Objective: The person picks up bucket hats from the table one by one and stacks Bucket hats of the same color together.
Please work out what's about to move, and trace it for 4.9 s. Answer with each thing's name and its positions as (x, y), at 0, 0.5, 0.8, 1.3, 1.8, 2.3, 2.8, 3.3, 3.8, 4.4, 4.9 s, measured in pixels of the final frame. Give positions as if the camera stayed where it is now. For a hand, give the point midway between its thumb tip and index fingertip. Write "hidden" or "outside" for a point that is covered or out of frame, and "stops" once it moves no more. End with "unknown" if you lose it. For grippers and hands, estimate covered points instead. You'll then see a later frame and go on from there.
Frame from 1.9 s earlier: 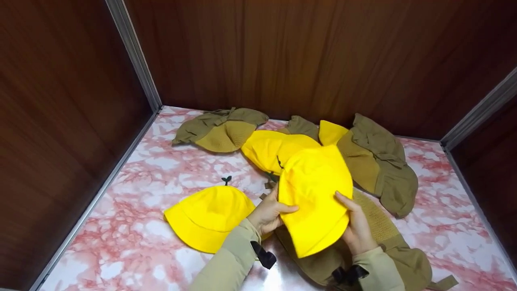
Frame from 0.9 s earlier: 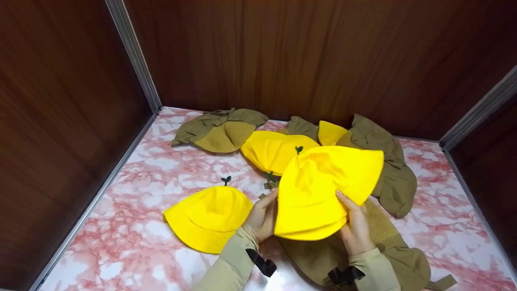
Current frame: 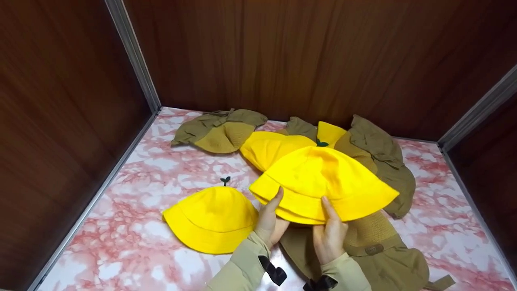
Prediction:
yellow bucket hat with sprout: (323, 184) (314, 187) (306, 187) (292, 190) (280, 198) (272, 199) (261, 199) (246, 203) (229, 207) (225, 210) (223, 217)
left hand: (289, 179) (282, 179) (277, 178) (264, 180) (253, 185) (238, 184) (222, 182) (204, 189) (186, 197) stops
right hand: (335, 190) (326, 192) (328, 192) (334, 192) (329, 194) (324, 197) (318, 198) (307, 206) (286, 212) (282, 217) (280, 230)

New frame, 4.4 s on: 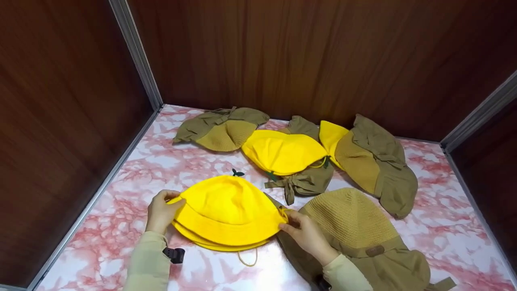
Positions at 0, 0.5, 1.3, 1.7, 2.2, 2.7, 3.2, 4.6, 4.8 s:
yellow bucket hat with sprout: (284, 152) (284, 152) (284, 152) (284, 152) (284, 152) (284, 152) (290, 154) (302, 180) (302, 183)
left hand: (186, 194) (187, 195) (217, 177) (248, 168) (270, 166) (280, 162) (276, 157) (277, 165) (273, 164)
right hand: (283, 216) (281, 229) (289, 226) (302, 210) (310, 205) (310, 206) (310, 206) (320, 192) (318, 194)

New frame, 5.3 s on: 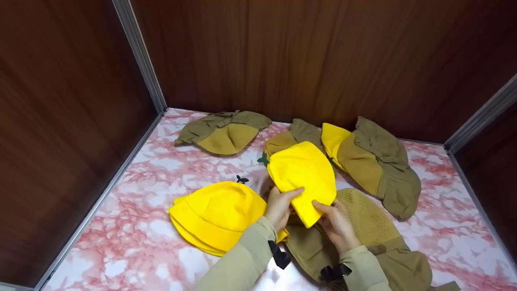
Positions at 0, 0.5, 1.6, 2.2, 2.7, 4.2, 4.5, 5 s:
yellow bucket hat with sprout: (303, 179) (304, 181) (314, 190) (327, 179) (333, 179) (294, 185) (288, 179) (281, 182)
left hand: (303, 180) (305, 187) (302, 196) (295, 180) (298, 178) (267, 180) (252, 168) (234, 172)
right hand: (318, 196) (317, 194) (332, 187) (339, 184) (337, 187) (336, 185) (332, 185) (330, 183)

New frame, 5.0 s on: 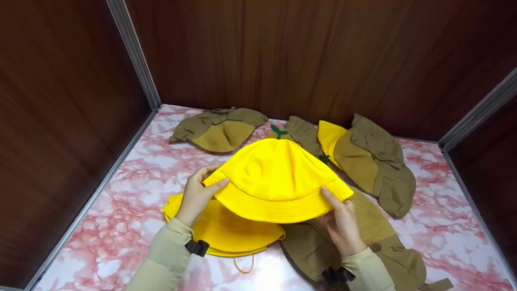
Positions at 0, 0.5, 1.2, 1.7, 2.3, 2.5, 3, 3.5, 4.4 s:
yellow bucket hat with sprout: (277, 180) (259, 191) (227, 212) (226, 214) (219, 206) (219, 206) (215, 205) stops
left hand: (230, 170) (212, 171) (183, 192) (185, 192) (177, 187) (178, 186) (186, 181) (215, 180) (284, 164)
right hand: (327, 182) (316, 189) (274, 227) (273, 225) (285, 219) (286, 219) (290, 220) (303, 201) (324, 192)

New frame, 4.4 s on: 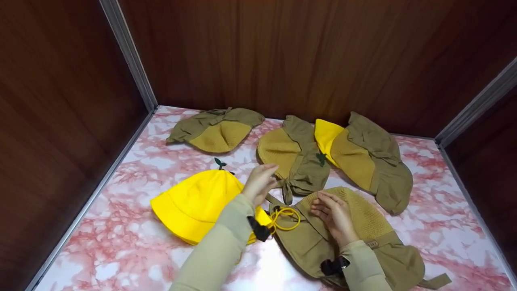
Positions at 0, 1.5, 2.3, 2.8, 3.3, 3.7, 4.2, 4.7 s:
khaki bucket hat with knit crown and bow: (293, 155) (293, 153) (287, 156) (290, 161) (303, 169) (312, 160) (320, 162) (327, 163)
left hand: (281, 164) (293, 166) (281, 163) (279, 164) (283, 164) (278, 162) (302, 171) (299, 168)
right hand: (322, 191) (319, 195) (317, 188) (316, 171) (325, 162) (331, 163) (332, 170) (331, 176)

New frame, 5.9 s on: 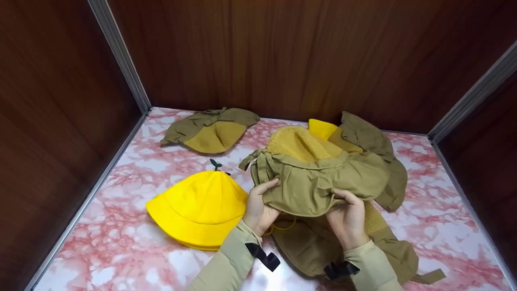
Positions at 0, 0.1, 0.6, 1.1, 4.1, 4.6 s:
khaki bucket hat with knit crown and bow: (315, 171) (316, 171) (314, 171) (309, 172) (346, 230) (346, 230)
left hand: (283, 175) (282, 175) (289, 173) (285, 170) (293, 204) (287, 184)
right hand: (336, 184) (336, 185) (326, 184) (333, 193) (405, 241) (414, 223)

